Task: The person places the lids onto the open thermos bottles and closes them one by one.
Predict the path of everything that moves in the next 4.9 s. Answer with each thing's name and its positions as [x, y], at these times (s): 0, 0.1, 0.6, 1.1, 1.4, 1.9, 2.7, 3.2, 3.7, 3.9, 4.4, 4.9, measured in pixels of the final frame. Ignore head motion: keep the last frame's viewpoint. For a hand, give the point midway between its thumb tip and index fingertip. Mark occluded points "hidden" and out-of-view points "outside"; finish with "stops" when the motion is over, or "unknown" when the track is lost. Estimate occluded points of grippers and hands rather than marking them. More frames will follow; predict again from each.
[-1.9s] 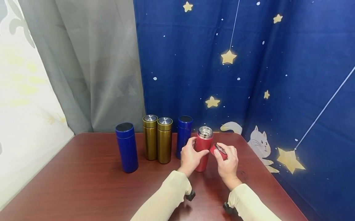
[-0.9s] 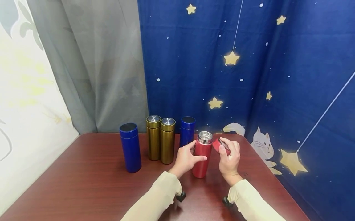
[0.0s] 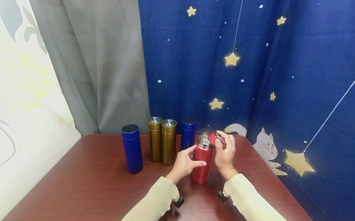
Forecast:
red thermos lid: [217, 139] [215, 138] [209, 136] [206, 136] stops
right hand: [214, 136] [212, 135] [205, 134] [201, 135] [200, 137] [200, 139] [201, 140] [201, 140] [201, 140] [203, 138] [202, 140] [199, 139]

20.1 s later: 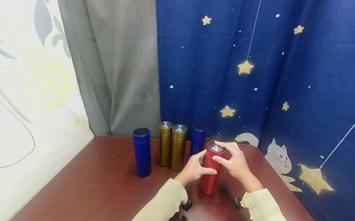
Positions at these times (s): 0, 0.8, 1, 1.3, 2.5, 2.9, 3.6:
left hand: [212, 159] [212, 160] [212, 159] [212, 159] [212, 158] [212, 158] [204, 165]

